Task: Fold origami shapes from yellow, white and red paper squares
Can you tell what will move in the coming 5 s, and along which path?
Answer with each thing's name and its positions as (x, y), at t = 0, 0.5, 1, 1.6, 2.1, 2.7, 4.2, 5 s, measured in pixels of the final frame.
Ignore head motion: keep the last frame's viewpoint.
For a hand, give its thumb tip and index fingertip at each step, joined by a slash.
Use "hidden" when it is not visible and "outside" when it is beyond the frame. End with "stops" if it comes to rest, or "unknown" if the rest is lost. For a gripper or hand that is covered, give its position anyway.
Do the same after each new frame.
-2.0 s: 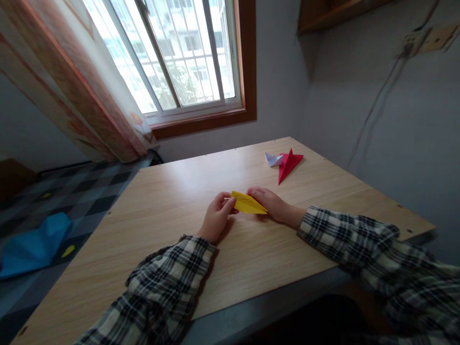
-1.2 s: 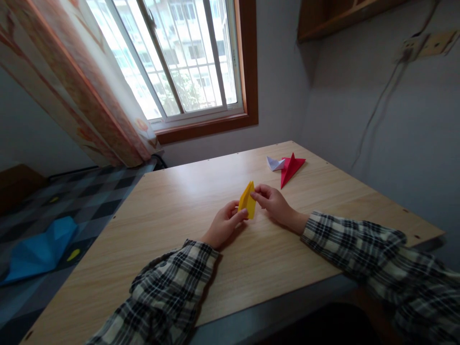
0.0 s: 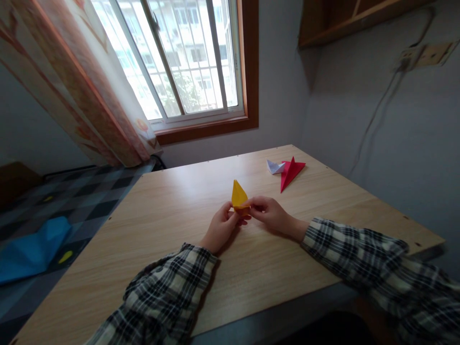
yellow origami paper crane: (239, 197) (242, 208) (243, 209) (243, 209) (245, 210) (248, 214) (247, 203) (244, 207)
left hand: (245, 210)/(244, 207) (243, 212)/(242, 204) (240, 207)/(244, 205) (245, 209)/(244, 207) (244, 210)/(243, 214) (248, 214)/(244, 219) (246, 211)/(243, 210) (246, 212)/(244, 212)
right hand: (247, 210)/(241, 209) (249, 209)/(243, 210) (250, 211)/(245, 211) (246, 205)/(250, 202) (245, 207)/(247, 213) (243, 214)/(240, 213) (243, 214)/(245, 214) (247, 207)/(248, 196)

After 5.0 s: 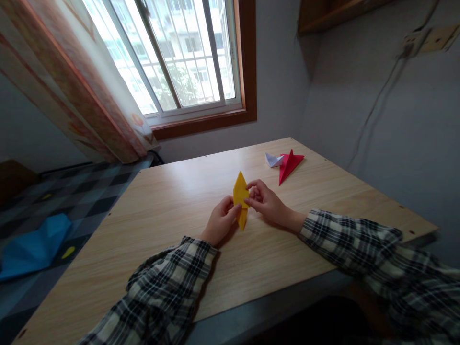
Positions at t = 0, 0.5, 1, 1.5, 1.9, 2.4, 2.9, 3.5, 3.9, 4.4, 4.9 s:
yellow origami paper crane: (241, 200) (244, 205) (245, 207) (246, 208) (247, 209) (247, 209) (247, 208) (242, 204) (240, 202) stops
left hand: (243, 205)/(242, 205) (246, 209)/(247, 209) (247, 210)/(247, 212) (248, 212)/(249, 213) (248, 213)/(249, 214) (248, 213)/(248, 213) (248, 212)/(247, 213) (244, 206)/(245, 204) (241, 204)/(243, 201) (235, 201)/(242, 199) (240, 202)/(243, 201)
right hand: (244, 201)/(245, 190) (246, 198)/(244, 179) (248, 194)/(246, 175) (248, 194)/(247, 172) (250, 192)/(246, 180) (250, 190)/(251, 187) (251, 187)/(253, 188) (242, 202)/(244, 195) (246, 201)/(238, 200) (246, 200)/(237, 202) (249, 197)/(247, 195)

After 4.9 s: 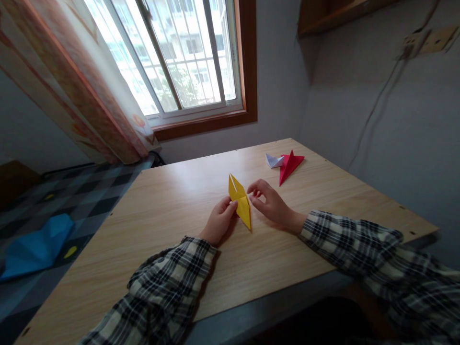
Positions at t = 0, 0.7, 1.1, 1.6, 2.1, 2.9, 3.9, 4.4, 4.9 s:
yellow origami paper crane: (240, 201) (242, 201) (244, 204) (245, 205) (250, 210) (245, 203) (247, 200) (253, 209) (255, 217)
left hand: (240, 202)/(243, 201) (242, 203)/(244, 204) (244, 205)/(243, 207) (245, 205)/(243, 210) (246, 207)/(244, 215) (242, 205)/(241, 206) unknown
right hand: (250, 197)/(248, 196) (244, 200)/(252, 206) (244, 202)/(250, 207) (242, 203)/(240, 205) (244, 200)/(247, 203) (253, 185)/(247, 199) (244, 202)/(243, 199) (245, 198)/(248, 203) (242, 207)/(244, 213)

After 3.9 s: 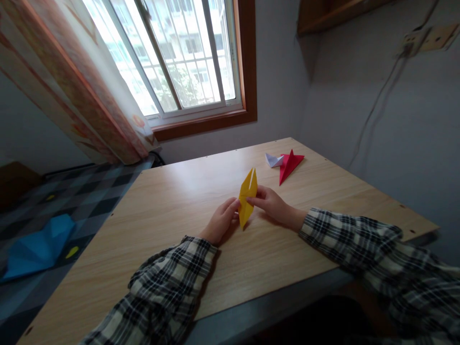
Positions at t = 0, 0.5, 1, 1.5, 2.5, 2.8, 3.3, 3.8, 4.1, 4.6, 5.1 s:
yellow origami paper crane: (247, 198) (253, 208) (255, 216) (257, 219) (258, 219) (257, 219) (258, 222) (258, 222) (257, 221) (257, 220) (256, 217)
right hand: (244, 201)/(243, 198) (245, 197)/(249, 202) (242, 206)/(244, 211) (241, 210)/(242, 215) (241, 209)/(242, 215) (242, 209)/(244, 215) (242, 211)/(249, 218) (242, 211)/(247, 218) (242, 212)/(243, 216) (242, 212)/(246, 217) (242, 207)/(246, 212)

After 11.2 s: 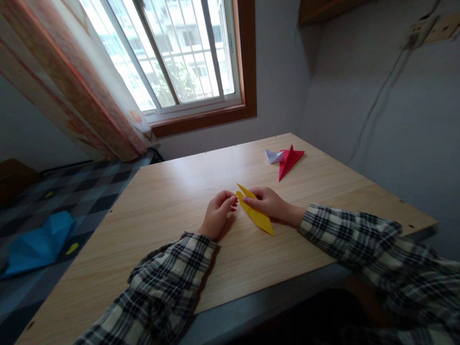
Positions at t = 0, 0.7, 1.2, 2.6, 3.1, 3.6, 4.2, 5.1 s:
yellow origami paper crane: (254, 212) (254, 212) (254, 212) (254, 212) (255, 212) (253, 208) (242, 198) (238, 190)
left hand: (236, 198)/(236, 201) (238, 200)/(236, 201) (235, 198)/(236, 201) (235, 196)/(236, 202) (235, 196)/(236, 202) (247, 205)/(243, 212) (236, 195)/(235, 200) (233, 193)/(236, 200)
right hand: (242, 200)/(245, 206) (242, 200)/(247, 206) (241, 201)/(246, 207) (241, 201)/(246, 207) (242, 200)/(246, 206) (243, 195)/(246, 202) (243, 195)/(245, 202) (252, 184)/(242, 192)

